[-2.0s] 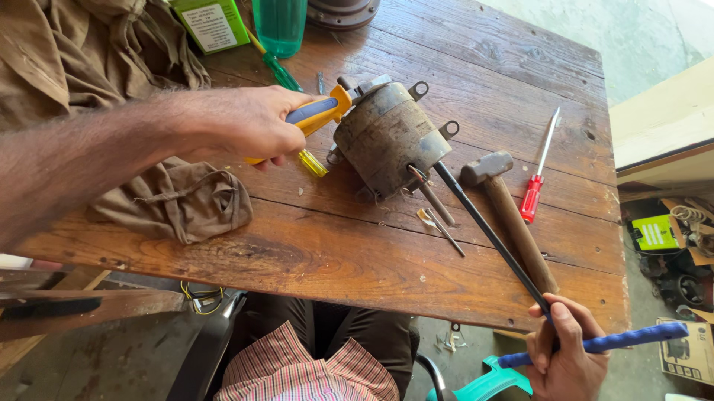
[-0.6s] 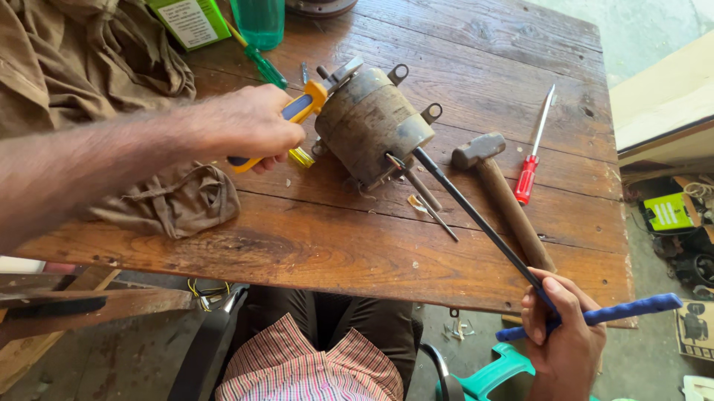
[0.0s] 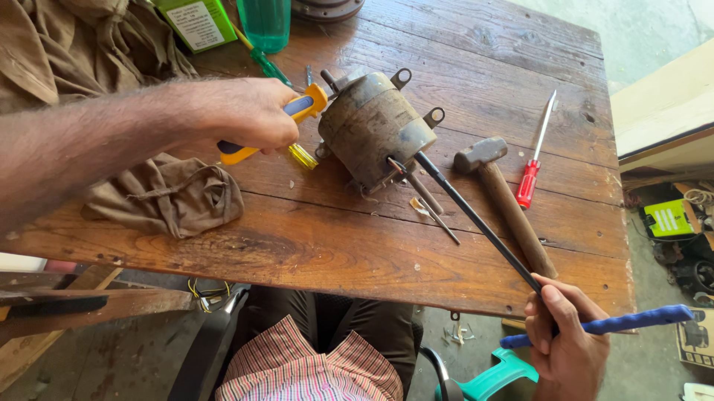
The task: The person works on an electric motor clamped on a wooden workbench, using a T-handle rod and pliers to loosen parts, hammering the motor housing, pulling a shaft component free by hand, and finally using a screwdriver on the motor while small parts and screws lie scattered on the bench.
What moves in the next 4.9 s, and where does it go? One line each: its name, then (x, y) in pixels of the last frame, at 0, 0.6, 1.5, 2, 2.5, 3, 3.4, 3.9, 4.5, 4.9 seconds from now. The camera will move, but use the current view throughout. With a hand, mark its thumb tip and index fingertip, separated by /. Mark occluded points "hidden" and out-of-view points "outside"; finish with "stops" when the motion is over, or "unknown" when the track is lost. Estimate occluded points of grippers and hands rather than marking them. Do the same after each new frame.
yellow and blue pliers: (310, 101) (312, 97) (307, 102) (306, 103) (305, 103) (305, 100) (304, 99) (316, 89) (321, 82) (324, 77)
blue T-handle socket wrench: (499, 246) (499, 245) (491, 245) (518, 253) (496, 243) (504, 235) (502, 234) (499, 232) (501, 230) (504, 225)
left hand: (276, 141)/(273, 145) (287, 132)/(293, 117) (289, 145)/(285, 144) (282, 148)/(280, 143) (286, 148)/(282, 142) (278, 146)/(278, 138) (283, 145)/(277, 138) (283, 129)/(289, 128) (295, 117)/(283, 125) (301, 113)/(290, 128)
right hand: (555, 290)/(542, 277) (552, 287)/(539, 275) (546, 293)/(528, 282) (580, 313)/(562, 299) (560, 298)/(540, 285) (572, 288)/(546, 269) (568, 285)/(543, 268) (563, 285)/(540, 268) (562, 282)/(540, 264) (564, 275)/(540, 259)

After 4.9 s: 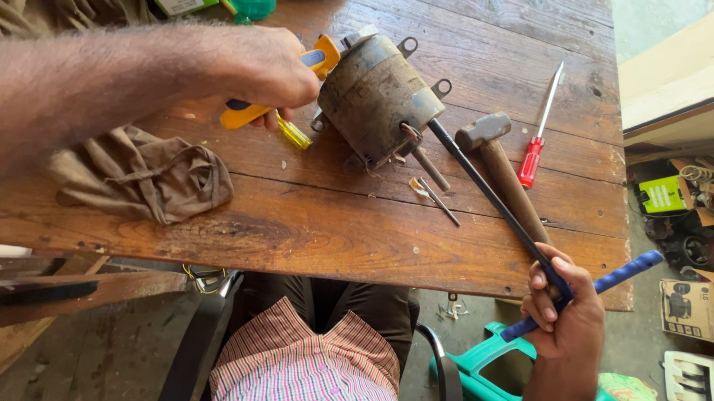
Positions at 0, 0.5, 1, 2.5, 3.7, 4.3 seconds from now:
yellow and blue pliers: (320, 57) (318, 64) (307, 56) (157, 133) (281, 25) (276, 26)
blue T-handle socket wrench: (505, 213) (510, 213) (510, 211) (508, 210) (472, 214) (472, 214)
left hand: (295, 97)/(283, 113) (304, 102)/(290, 112) (304, 99)/(295, 100) (187, 151)/(174, 136) (269, 42)/(283, 40) (266, 43)/(280, 39)
right hand: (565, 263)/(541, 248) (566, 260)/(541, 243) (573, 266)/(549, 250) (548, 259)/(606, 244) (499, 186)/(521, 172) (462, 129)/(452, 159)

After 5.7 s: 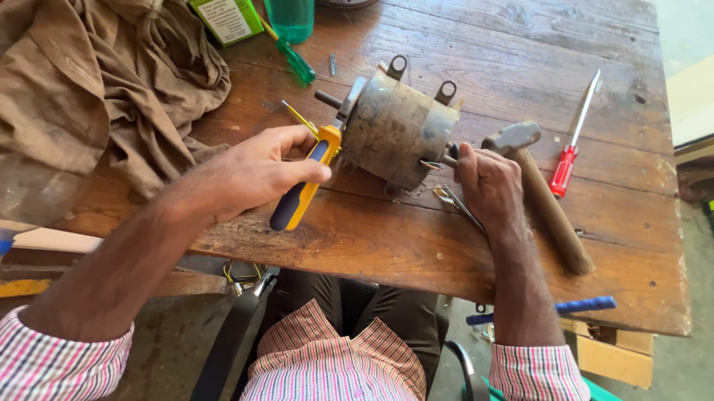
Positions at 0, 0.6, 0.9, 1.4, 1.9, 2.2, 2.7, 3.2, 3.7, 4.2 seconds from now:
blue T-handle socket wrench: (473, 218) (473, 218) (473, 218) (473, 218) (473, 218) (473, 218) (473, 218) (473, 218) (511, 253) (620, 270)
left hand: (327, 173)/(330, 166) (326, 170)/(332, 146) (322, 166)/(320, 152) (319, 176)/(312, 145) (325, 172)/(307, 136) (323, 177)/(319, 147) (331, 181)/(322, 140) (324, 172)/(321, 149) (333, 158)/(317, 178) (330, 167)/(318, 177)
right hand: (464, 145)/(464, 174) (463, 144)/(463, 174) (463, 144)/(463, 173) (460, 145)/(461, 174) (461, 143)/(461, 175) (460, 142)/(461, 171) (460, 144)/(461, 175) (614, 265)/(650, 261) (549, 290)/(537, 288) outside/(697, 309)

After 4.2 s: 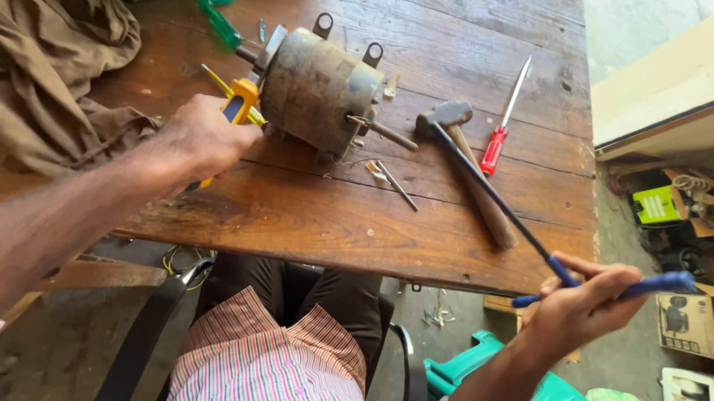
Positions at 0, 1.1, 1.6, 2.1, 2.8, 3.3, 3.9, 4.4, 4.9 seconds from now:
yellow and blue pliers: (241, 98) (237, 96) (241, 94) (247, 87) (231, 113) (201, 149) (191, 131) (172, 125) (164, 124)
blue T-handle socket wrench: (511, 215) (487, 183) (475, 156) (480, 150) (482, 156) (471, 158) stops
left hand: (254, 133)/(243, 146) (253, 132)/(228, 148) (253, 134)/(232, 144) (257, 125)/(243, 135) (254, 140)/(242, 153) (227, 170)/(220, 183) (209, 146)/(196, 147) (180, 133)/(186, 135) (174, 128)/(180, 133)
right hand: (628, 278)/(606, 275) (621, 211)/(592, 216) (608, 163)/(574, 167) (677, 219)/(617, 199) (658, 216)/(601, 174) (639, 220)/(570, 195) (621, 218)/(561, 188) (554, 197)/(551, 186) (559, 201)/(539, 191)

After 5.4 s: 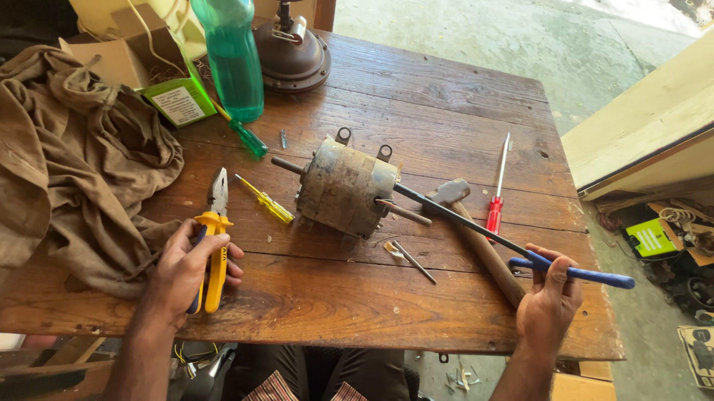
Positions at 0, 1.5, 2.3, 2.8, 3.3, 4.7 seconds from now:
yellow and blue pliers: (213, 228) (235, 225) (287, 189) (287, 188) (291, 192) (284, 197)
left hand: (222, 233)/(225, 233) (245, 238)/(246, 223) (296, 216)/(291, 193) (289, 214)/(283, 189) (291, 231)/(273, 238) (289, 222)/(283, 236)

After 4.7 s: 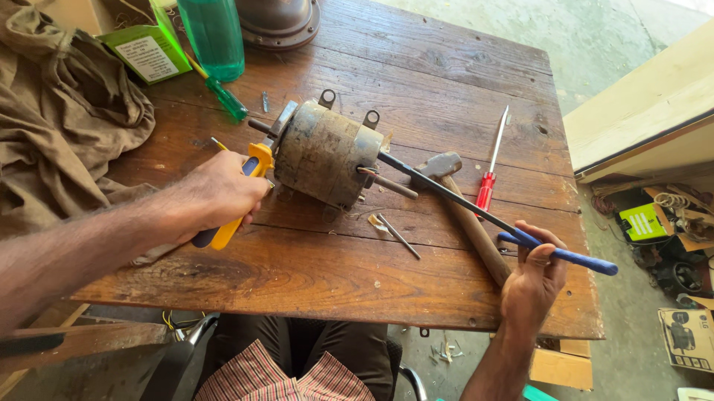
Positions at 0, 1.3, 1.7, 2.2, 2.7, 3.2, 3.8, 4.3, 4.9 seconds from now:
yellow and blue pliers: (258, 159) (263, 154) (264, 153) (262, 155) (263, 156) (265, 148) stops
blue T-handle socket wrench: (466, 204) (479, 194) (475, 192) (473, 188) (480, 184) (472, 188) (473, 187) (473, 184) (481, 184)
left hand: (264, 187)/(257, 201) (267, 184)/(264, 196) (264, 181)/(263, 194) (263, 183)/(260, 195) (267, 187)/(258, 202) (263, 188)/(262, 195) (268, 177)/(261, 192) (268, 174)/(261, 190) (266, 170)/(262, 187)
right hand: (553, 248)/(535, 231) (557, 200)/(531, 234) (542, 215)/(533, 209) (533, 211)/(550, 186) (546, 211)/(586, 181) (533, 213)/(567, 183) (538, 209)/(580, 187) (538, 198)/(550, 206) (570, 203)/(581, 215)

